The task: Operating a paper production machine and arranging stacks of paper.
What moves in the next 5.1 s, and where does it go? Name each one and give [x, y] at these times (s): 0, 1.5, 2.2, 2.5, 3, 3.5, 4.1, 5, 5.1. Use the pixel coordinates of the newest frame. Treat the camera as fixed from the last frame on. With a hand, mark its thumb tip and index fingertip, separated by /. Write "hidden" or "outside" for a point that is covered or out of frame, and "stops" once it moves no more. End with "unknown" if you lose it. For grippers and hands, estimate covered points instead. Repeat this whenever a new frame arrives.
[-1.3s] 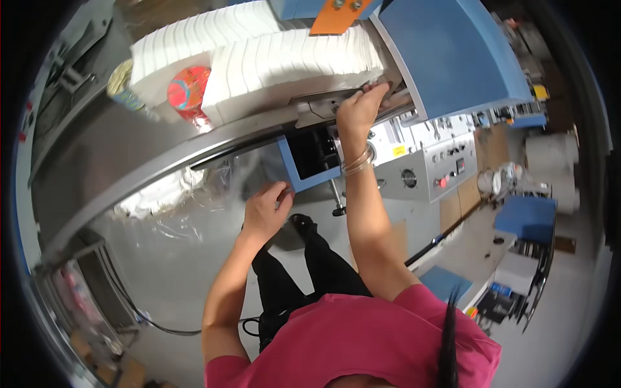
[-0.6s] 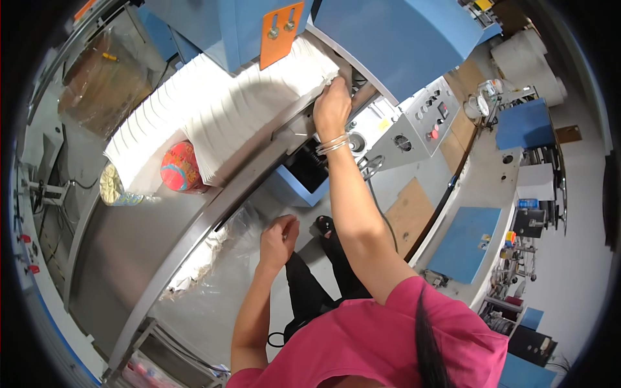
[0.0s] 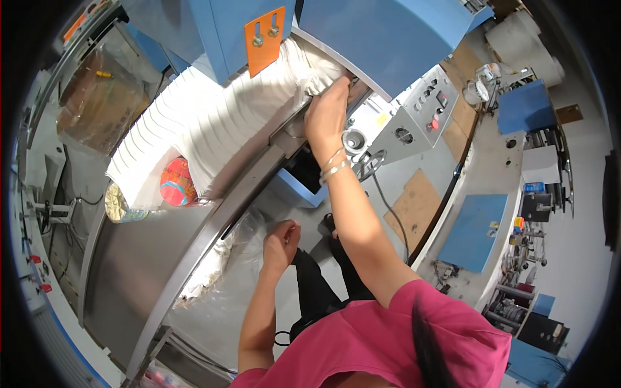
crumpled white paper napkins: [318, 73] [309, 74] [303, 73] [310, 75] stops
left hand: [297, 230]/[295, 225] [309, 232]/[306, 228] [310, 248]/[308, 244] [299, 250]/[298, 246] [292, 253]/[292, 249] [269, 271]/[269, 267] [158, 291]/[161, 294] [157, 300]/[168, 310] [158, 304]/[168, 312]
right hand: [321, 94]/[336, 81] [297, 92]/[304, 85] [296, 97]/[300, 89] [308, 98]/[319, 85] [297, 108]/[311, 91] [305, 138]/[319, 112] [312, 144]/[317, 154] [357, 213]/[345, 200] [341, 206]/[329, 194]

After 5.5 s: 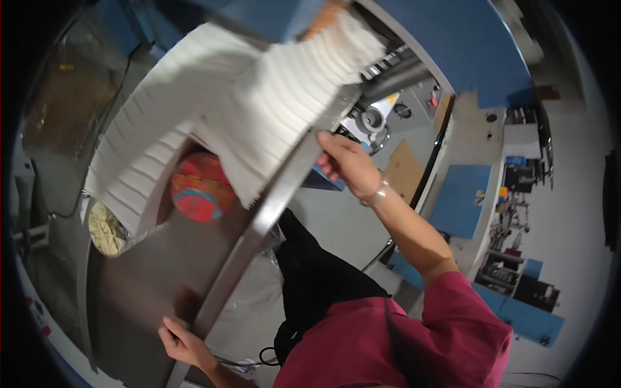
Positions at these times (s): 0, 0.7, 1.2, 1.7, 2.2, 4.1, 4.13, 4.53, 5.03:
crumpled white paper napkins: [361, 44] [361, 44] [356, 44] [398, 67] stops
left hand: [166, 321]/[175, 325] [336, 166]/[341, 156] [345, 78]/[345, 81] [346, 99]/[349, 87] [399, 231]/[398, 227] [403, 210]/[399, 204] [402, 211]/[397, 206] [374, 236]/[369, 233] [357, 261]/[333, 260]
right hand: [325, 136]/[324, 154] [376, 215]/[372, 220] [386, 231]/[384, 234] [386, 229]/[383, 232] [435, 114]/[433, 114] [431, 114]/[436, 107] [432, 116]/[437, 110] [421, 146]/[424, 140] [378, 195]/[377, 193]

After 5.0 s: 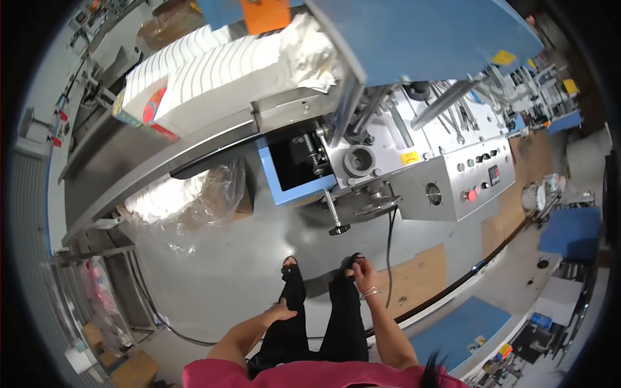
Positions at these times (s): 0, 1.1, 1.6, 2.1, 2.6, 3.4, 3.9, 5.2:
crumpled white paper napkins: [312, 54] [310, 25] [311, 28] [314, 55] [314, 55] [314, 55] [314, 55] [308, 51]
left hand: [298, 313]/[281, 297] [302, 313]/[284, 300] [302, 313]/[284, 301] [304, 315]/[286, 302] [304, 316]/[286, 303] [300, 315]/[283, 302] [295, 312]/[289, 298] [317, 46]/[294, 39]
right hand: [355, 264]/[357, 262] [301, 50]/[303, 44] [291, 61]/[295, 46] [299, 151]/[299, 133] [319, 194]/[318, 181] [321, 236]/[324, 226] [334, 259]/[335, 252] [340, 273]/[339, 268]

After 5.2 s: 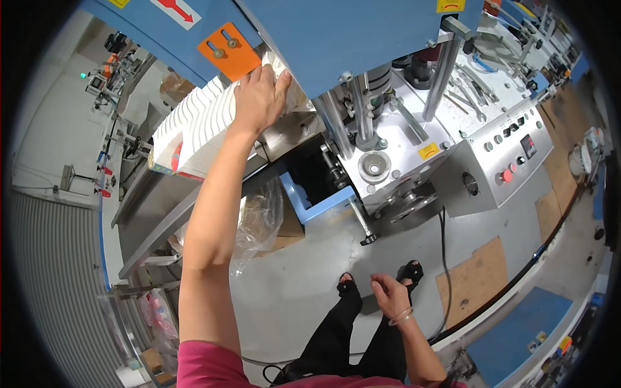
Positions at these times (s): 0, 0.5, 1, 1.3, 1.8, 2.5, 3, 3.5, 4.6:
left hand: [288, 73]/[272, 73] [292, 79]/[266, 74] [268, 106]/[256, 94] [300, 165]/[294, 157] [304, 199]/[292, 197] [313, 274]/[301, 275] [326, 293]/[319, 293] [332, 299]/[325, 298] [350, 298]/[343, 297]
right hand: [374, 283]/[374, 278] [371, 288]/[372, 282] [377, 295]/[377, 290] [374, 297]/[375, 291] [370, 295]/[370, 290] [345, 292]/[345, 287] [350, 285]/[352, 282] [353, 290]/[355, 288] [359, 291]/[360, 289]

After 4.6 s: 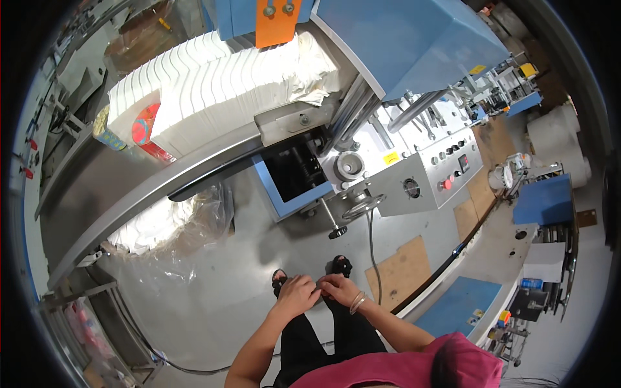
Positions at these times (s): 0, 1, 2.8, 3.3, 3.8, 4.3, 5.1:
crumpled white paper napkins: [312, 72] [312, 72] [312, 72] [312, 72] [304, 42] [302, 73] [329, 64]
left hand: [319, 291]/[311, 291] [292, 324]/[279, 328] [297, 324]/[278, 332] [301, 324]/[287, 329] [304, 324]/[290, 331] [307, 322]/[296, 330] [311, 321]/[302, 331]
right hand: [323, 283]/[320, 282] [331, 290]/[329, 287] [341, 221]/[331, 225] [338, 247]/[334, 251] [300, 65]/[295, 51] [302, 57]/[296, 48] [330, 52]/[317, 40]

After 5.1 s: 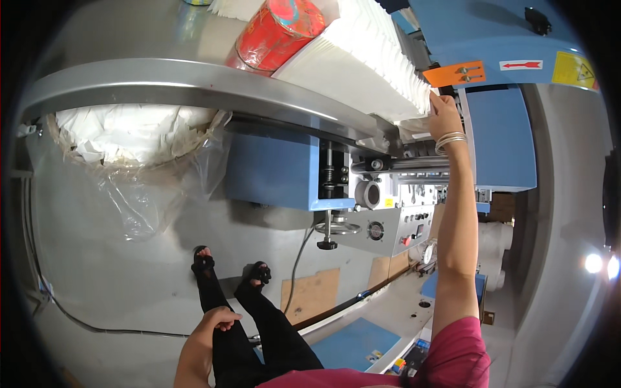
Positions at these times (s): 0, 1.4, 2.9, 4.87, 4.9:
crumpled white paper napkins: [419, 114] [421, 122] [427, 126] hidden hidden
left hand: [242, 318]/[229, 326] [374, 174]/[386, 167] [405, 121]/[424, 110] [332, 318]/[336, 313] [335, 317]/[338, 312]
right hand: [431, 110]/[427, 93] [412, 129]/[420, 132] [386, 171]/[404, 166] [402, 240]/[404, 241] [403, 236]/[406, 238]

